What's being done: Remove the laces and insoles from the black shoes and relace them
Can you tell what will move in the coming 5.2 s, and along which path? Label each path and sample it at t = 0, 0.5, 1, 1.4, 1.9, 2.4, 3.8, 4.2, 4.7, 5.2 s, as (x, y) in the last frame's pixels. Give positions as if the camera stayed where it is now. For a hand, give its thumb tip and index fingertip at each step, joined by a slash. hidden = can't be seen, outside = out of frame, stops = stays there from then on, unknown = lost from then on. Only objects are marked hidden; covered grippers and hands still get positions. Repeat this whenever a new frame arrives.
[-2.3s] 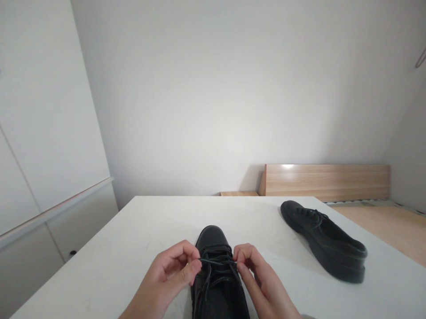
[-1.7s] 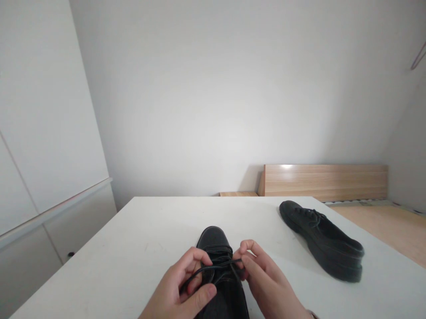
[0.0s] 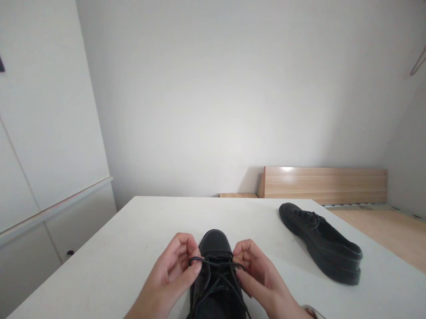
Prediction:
black shoelace: (218, 265) (219, 264) (220, 264) (220, 265) (220, 267) (223, 264) (218, 258) (218, 257) stops
left hand: (201, 257)/(196, 255) (206, 267)/(200, 281) (202, 254)/(190, 275) (197, 272)/(186, 298) (182, 259)/(178, 313) (210, 258)/(206, 263) (201, 252)/(192, 262) (203, 256)/(189, 276) (191, 235)/(184, 258) (184, 240)/(190, 293)
right hand: (237, 264)/(234, 259) (241, 249)/(246, 250) (255, 242)/(250, 244) (244, 249)/(243, 249) (236, 256)/(236, 262) (262, 230)/(243, 235) (238, 260)/(239, 260) (246, 237)/(247, 243) (240, 252)/(251, 260) (273, 229)/(258, 270)

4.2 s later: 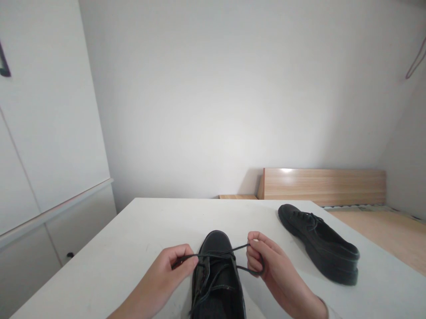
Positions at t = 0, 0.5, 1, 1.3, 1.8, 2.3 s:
left hand: (203, 256)/(190, 276) (192, 235)/(185, 258) (186, 240)/(191, 292) (208, 257)/(209, 262) (201, 253)/(204, 261) (198, 262)/(196, 269)
right hand: (246, 238)/(247, 244) (240, 252)/(250, 260) (272, 229)/(257, 269) (232, 253)/(231, 257) (241, 251)/(238, 257) (240, 266)/(239, 268)

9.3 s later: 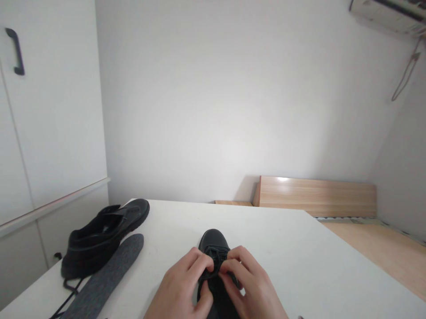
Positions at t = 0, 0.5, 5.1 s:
left hand: (199, 283)/(213, 278) (199, 285)/(213, 280) (204, 250)/(198, 278)
right hand: (227, 271)/(220, 277) (229, 273)/(222, 276) (229, 258)/(232, 270)

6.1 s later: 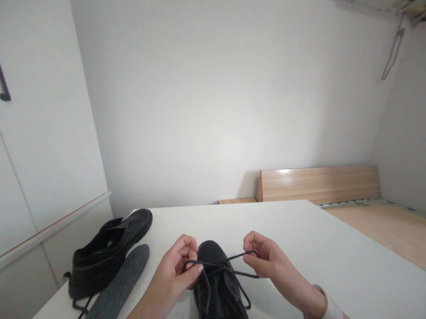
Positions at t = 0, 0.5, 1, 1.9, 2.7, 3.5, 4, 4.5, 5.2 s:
black shoelace: (220, 265) (216, 269) (216, 267) (218, 265) (218, 262) (218, 216) (220, 266) (104, 301) (121, 311)
left hand: (206, 260)/(197, 256) (198, 272)/(193, 277) (184, 237)/(180, 258) (207, 262)/(208, 272) (193, 268)/(189, 275) (151, 219)/(155, 230) (163, 230)/(175, 237) (152, 223)/(149, 248) (143, 262)/(151, 263)
right hand: (240, 256)/(246, 253) (239, 278)/(241, 288) (248, 243)/(245, 266) (230, 260)/(230, 269) (237, 263)/(240, 268) (289, 219)/(288, 225) (324, 175)/(334, 196) (145, 242)/(141, 243) outside

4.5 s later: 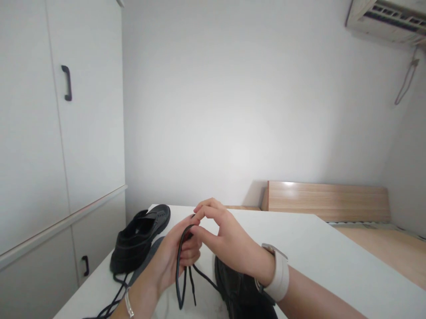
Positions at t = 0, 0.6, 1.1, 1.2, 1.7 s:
black leather shoe: (240, 291) (236, 281) (242, 281) stops
black shoelace: (186, 261) (166, 285) (155, 281) stops
left hand: (196, 215)/(189, 236) (175, 249)/(180, 251) (231, 314)/(257, 275) (232, 311)/(257, 277) (239, 293)/(257, 281)
right hand: (195, 229)/(195, 228) outside (244, 311)/outside (245, 310)/outside (250, 309)/(242, 312)

